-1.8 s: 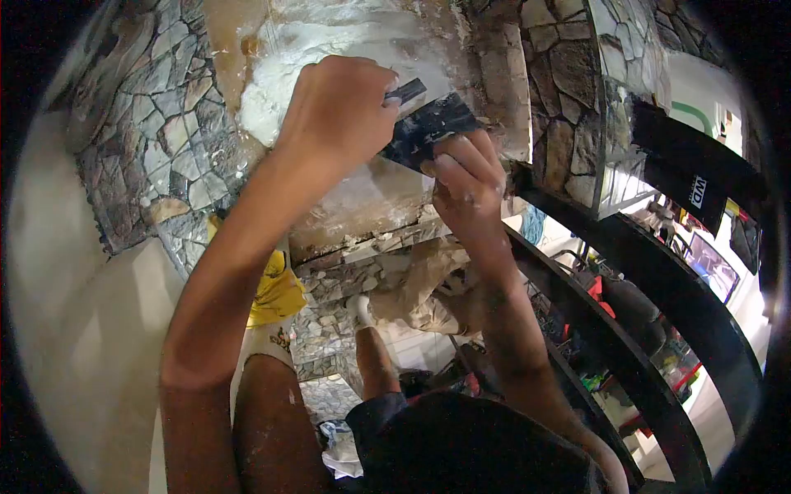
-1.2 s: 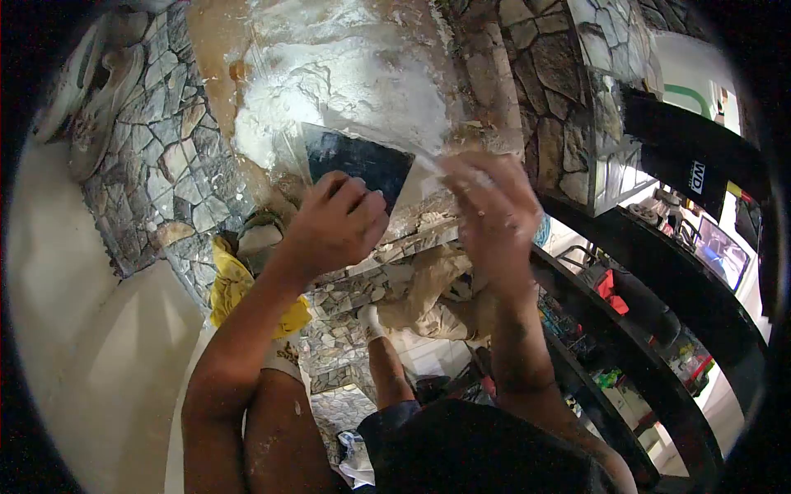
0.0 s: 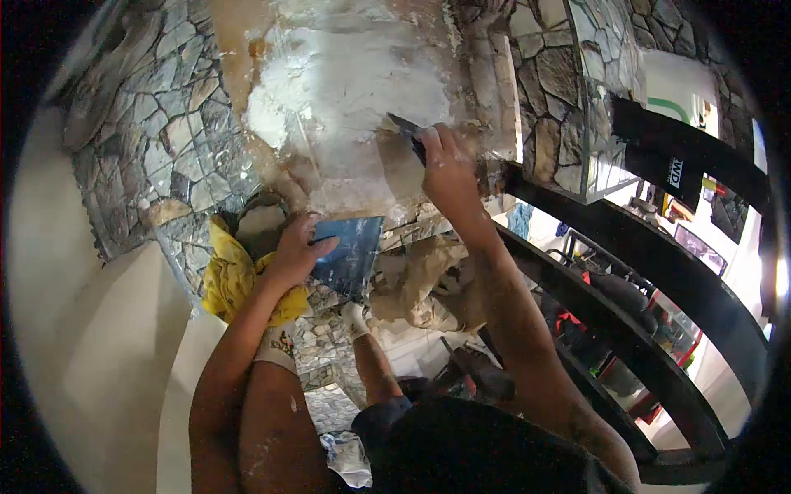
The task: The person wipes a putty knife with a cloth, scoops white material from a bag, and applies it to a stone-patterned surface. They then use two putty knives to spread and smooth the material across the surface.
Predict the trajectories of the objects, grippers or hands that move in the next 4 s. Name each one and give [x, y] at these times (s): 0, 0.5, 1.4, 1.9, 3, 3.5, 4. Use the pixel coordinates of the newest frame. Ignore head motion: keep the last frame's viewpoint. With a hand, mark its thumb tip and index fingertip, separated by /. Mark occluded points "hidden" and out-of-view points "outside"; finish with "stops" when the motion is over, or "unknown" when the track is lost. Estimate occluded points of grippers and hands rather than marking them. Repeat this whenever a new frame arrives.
dark steel putty knife: [409, 133] [401, 129] [394, 136] [393, 126] [399, 108] [391, 108] [389, 103]
right hand: [432, 157]/[423, 135] [425, 149]/[414, 133] [424, 158]/[403, 138] [428, 141]/[406, 123] [410, 122]/[391, 105] [410, 124]/[390, 110] [410, 110]/[393, 95]

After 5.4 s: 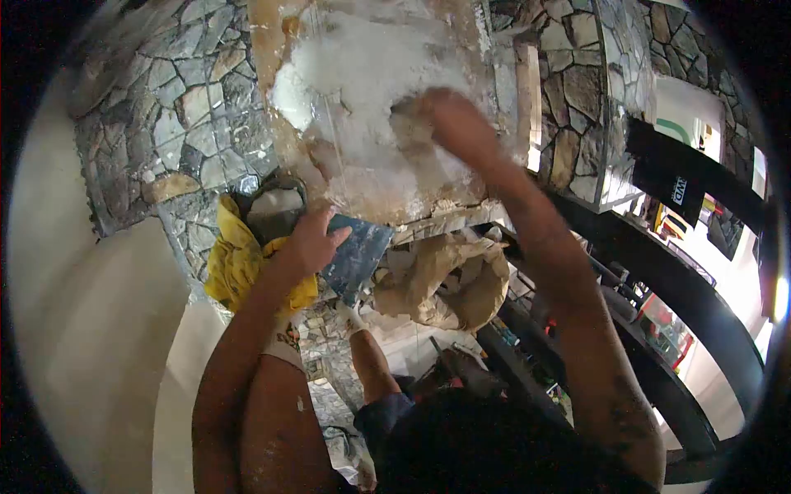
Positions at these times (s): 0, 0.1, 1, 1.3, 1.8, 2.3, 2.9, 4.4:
blue steel putty knife: [356, 253] [357, 254] [369, 235] [362, 141] [428, 136] [438, 116] [454, 122] [436, 197]
dark steel putty knife: [408, 107] [418, 93] [429, 130] [466, 127] [457, 157] [488, 163] [484, 160] [483, 144]
left hand: [348, 229]/[333, 209] [347, 231]/[333, 213] [365, 232]/[353, 214] [359, 151]/[343, 137] [445, 162]/[439, 153] [436, 108]/[420, 92] [440, 131]/[436, 122] [411, 215]/[409, 204]
right hand: [439, 124]/[418, 110] [431, 102]/[420, 85] [457, 145]/[446, 139] [482, 141]/[480, 131] [460, 161]/[464, 158] [502, 182]/[510, 173] [494, 186]/[498, 174] [496, 166]/[494, 130]

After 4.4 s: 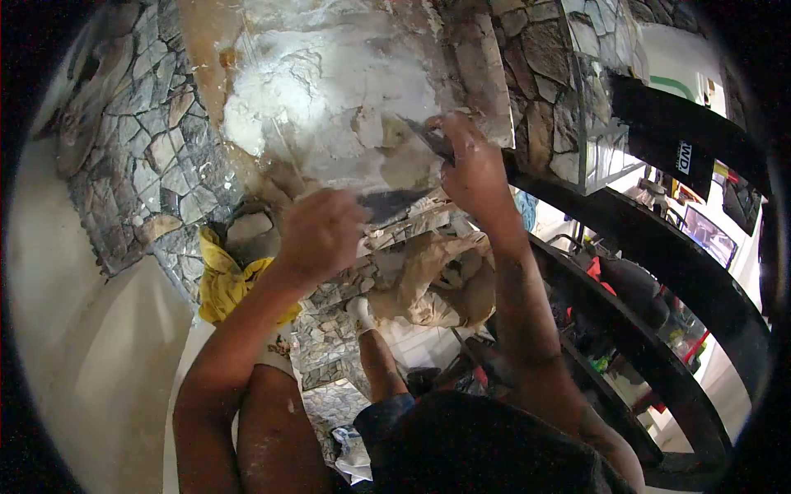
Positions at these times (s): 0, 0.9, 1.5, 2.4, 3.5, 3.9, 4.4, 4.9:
blue steel putty knife: [386, 205] [308, 214] [314, 219] [317, 222] stops
dark steel putty knife: [429, 138] [414, 141] [391, 118] [366, 127] [366, 118] [364, 89] [358, 94] [368, 89]
left hand: [361, 228]/[356, 218] [292, 220]/[276, 205] [290, 218]/[282, 207] [293, 219]/[274, 198] [294, 217]/[278, 199] stops
right hand: [450, 159]/[436, 120] [438, 163]/[418, 143] [428, 142]/[404, 124] [407, 138]/[388, 129] [397, 105]/[373, 97] [405, 99]/[382, 88] [397, 91]/[371, 82] [402, 93]/[377, 87]

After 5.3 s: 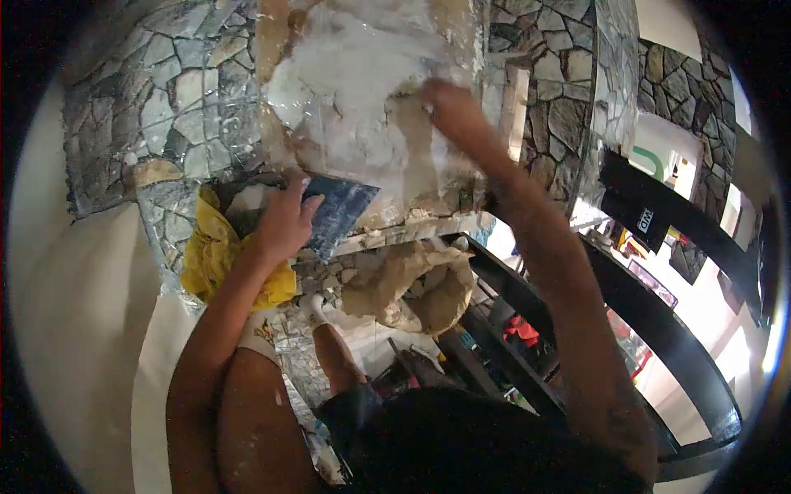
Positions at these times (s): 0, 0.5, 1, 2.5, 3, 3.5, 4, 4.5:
blue steel putty knife: [337, 211] [338, 210] [370, 165] [480, 183] [439, 162] [418, 183] [249, 78] [221, 83]
dark steel putty knife: [410, 94] [420, 113] [417, 154] [459, 193] [474, 200] [443, 166] [461, 170] [428, 181]
left hand: [318, 200]/[307, 181] [320, 198]/[306, 178] [363, 166]/[352, 146] [463, 184]/[462, 180] [427, 191]/[427, 192] [412, 237]/[421, 231] [227, 74]/[214, 80] [195, 83]/[173, 86]
right hand: [436, 110]/[419, 94] [448, 128]/[439, 120] [433, 185]/[432, 173] [460, 216]/[467, 208] [493, 224]/[499, 216] [468, 193]/[474, 175] [469, 174]/[485, 163] [446, 183]/[454, 183]

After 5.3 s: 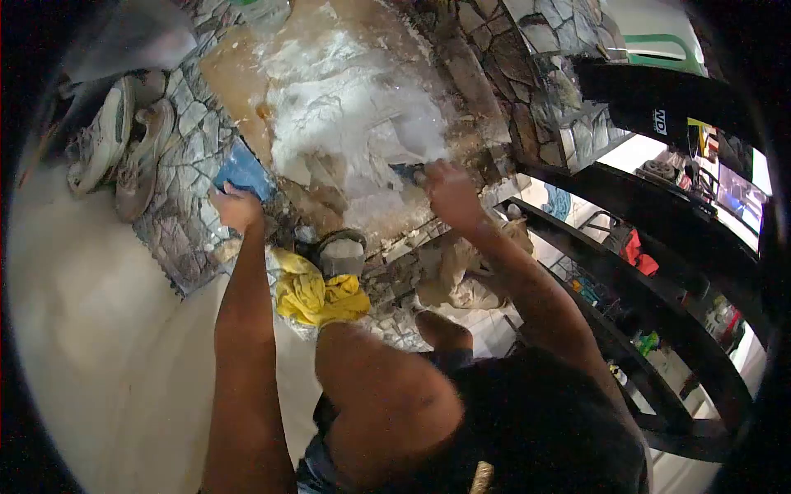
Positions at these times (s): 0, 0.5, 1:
blue steel putty knife: [245, 173] [244, 173] [248, 94]
dark steel putty knife: [407, 173] [405, 164] [456, 179]
left hand: [227, 181]/[213, 187] [224, 187]/[215, 193] [229, 102]/[235, 97]
right hand: [434, 188]/[420, 177] [426, 177]/[416, 169] [462, 176]/[471, 165]

